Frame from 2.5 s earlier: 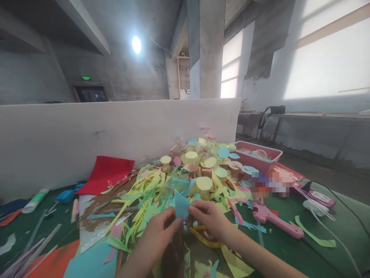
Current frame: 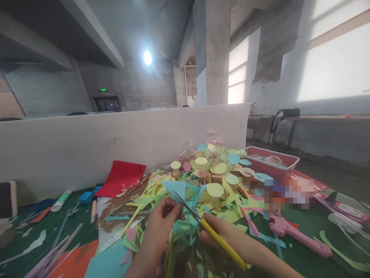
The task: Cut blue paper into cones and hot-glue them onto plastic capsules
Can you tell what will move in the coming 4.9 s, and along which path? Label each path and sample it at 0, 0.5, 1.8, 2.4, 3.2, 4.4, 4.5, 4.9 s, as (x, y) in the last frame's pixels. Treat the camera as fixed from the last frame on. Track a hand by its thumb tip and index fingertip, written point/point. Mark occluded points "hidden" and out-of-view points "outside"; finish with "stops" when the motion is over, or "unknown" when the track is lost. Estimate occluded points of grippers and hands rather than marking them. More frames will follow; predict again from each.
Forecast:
light blue paper piece: (176, 191) (177, 195) (184, 201) (187, 205) (187, 201) hidden hidden hidden
scissors with yellow and red handles: (202, 222) (203, 225) (204, 225) (205, 227) (205, 226) (214, 208) (213, 207) (215, 202)
blue paper offcuts: hidden hidden (190, 234) (190, 234) (190, 234) (207, 224) (206, 219) (199, 200)
left hand: (184, 204)/(176, 210) (187, 207)/(181, 213) (187, 207)/(182, 220) (185, 207)/(180, 221) (181, 205)/(180, 219) (210, 233)/(210, 222) (213, 229)/(214, 222) (191, 211)/(187, 213)
right hand: (197, 235)/(206, 236) (199, 240)/(202, 239) (196, 235)/(209, 238) (195, 237)/(209, 240) (195, 237)/(210, 241) (204, 214)/(211, 218) (204, 212)/(210, 215) (206, 206)/(215, 214)

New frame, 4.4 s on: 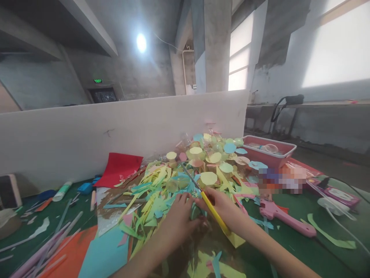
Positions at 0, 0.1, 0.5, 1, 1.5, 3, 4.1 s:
light blue paper piece: hidden hidden hidden (156, 191) (171, 194) (195, 195) (188, 207)
scissors with yellow and red handles: (204, 195) (204, 195) (207, 190) (194, 209) (193, 216) (203, 230) (203, 230)
blue paper offcuts: (197, 210) (195, 206) (186, 189) (162, 216) stops
left hand: (201, 218)/(202, 208) (205, 214)/(206, 208) (183, 199)/(179, 200) (152, 187)/(149, 192) (169, 188)/(166, 190) (188, 199)/(187, 189) (178, 205)/(178, 206)
right hand: (194, 201)/(202, 204) (195, 199)/(201, 202) (197, 193)/(206, 201) (200, 219)/(203, 215) (202, 222)/(202, 219) (198, 190)/(192, 188) (192, 204)/(190, 208)

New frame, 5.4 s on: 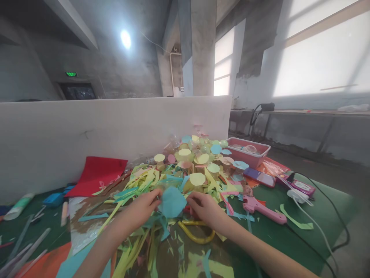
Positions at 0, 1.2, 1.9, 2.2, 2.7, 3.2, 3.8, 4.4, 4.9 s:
light blue paper piece: (173, 202) (176, 221) stops
clear plastic capsule half: hidden hidden (156, 188) (158, 183) (178, 189) (188, 198) stops
clear plastic capsule half: hidden hidden (155, 186) (156, 181) (175, 187) (184, 196) (184, 194) (182, 194) (168, 185)
left hand: (160, 201)/(158, 206) (156, 198)/(161, 190) (152, 195)/(159, 187) (152, 184)/(157, 182) (170, 188)/(174, 185) (181, 199)/(182, 196) (181, 201)/(180, 207) (178, 199)/(182, 187) (163, 184)/(167, 189)
right hand: (188, 200)/(190, 210) (191, 199)/(193, 203) (189, 199)/(191, 206) (187, 202)/(187, 207) (186, 205)/(187, 182) (183, 210)/(185, 191) (185, 209)/(185, 188) stops

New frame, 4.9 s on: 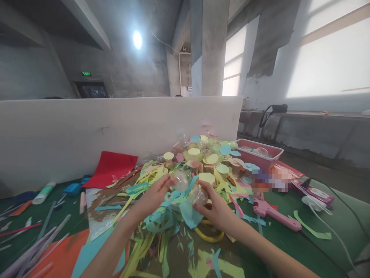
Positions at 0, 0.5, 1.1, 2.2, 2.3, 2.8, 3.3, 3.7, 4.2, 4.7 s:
clear plastic capsule half: (198, 195) (182, 189) (176, 184) (181, 188) (181, 190) (181, 191) (183, 191) (182, 188) stops
clear plastic capsule half: (180, 181) (158, 173) hidden hidden hidden hidden hidden hidden hidden hidden
left hand: (176, 180)/(178, 185) (160, 174)/(155, 182) (182, 187)/(172, 193) (170, 191)/(173, 192) (170, 194)/(173, 193) (183, 200)/(184, 185) (185, 199)/(183, 190) (183, 194)/(180, 186) (181, 190)/(179, 184) (181, 190)/(178, 184)
right hand: (195, 204)/(196, 185) (180, 197)/(184, 180) (177, 197)/(177, 180) (185, 199)/(182, 183) (184, 199)/(182, 183) (184, 200)/(182, 187) (183, 203)/(181, 188) (182, 199)/(184, 181) (189, 192)/(187, 189) (190, 189)/(188, 194)

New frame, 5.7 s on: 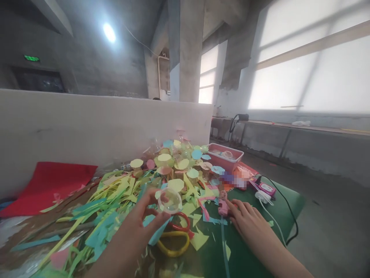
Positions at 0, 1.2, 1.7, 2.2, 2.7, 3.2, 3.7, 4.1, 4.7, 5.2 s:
clear plastic capsule half: (170, 202) (180, 222) (182, 224) stops
pink hot glue gun: (224, 205) hidden (221, 217) (219, 218) stops
left hand: (168, 209)/(163, 196) (176, 226)/(174, 217) (178, 229)/(178, 216) (180, 228)/(178, 215) (179, 228)/(178, 215) (180, 227)/(180, 215) (180, 227)/(180, 215) (180, 228)/(180, 216) (178, 232)/(181, 217) (177, 232)/(179, 218)

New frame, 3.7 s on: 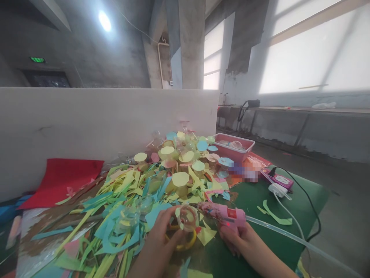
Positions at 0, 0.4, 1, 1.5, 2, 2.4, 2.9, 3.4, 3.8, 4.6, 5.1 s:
clear plastic capsule half: (188, 218) (188, 218) (188, 219) (188, 220) (188, 220) (185, 217) (177, 209) stops
pink hot glue gun: (227, 215) (226, 215) (226, 215) (227, 215) (226, 215) (228, 215) (227, 218) (227, 219) (226, 219) (227, 219) (231, 221)
left hand: (185, 223)/(185, 209) (184, 224)/(185, 210) (182, 228)/(185, 211) (181, 228)/(184, 212) (182, 228)/(185, 210) (180, 224)/(182, 210) (175, 215)/(173, 204) stops
right hand: (218, 224)/(226, 241) (217, 225)/(228, 242) (216, 225)/(230, 244) (217, 225)/(229, 244) (217, 225)/(229, 243) (220, 224)/(226, 241) (221, 228)/(228, 245) (218, 230)/(225, 244) (218, 230)/(222, 242) (218, 229)/(225, 244) (221, 232)/(222, 246)

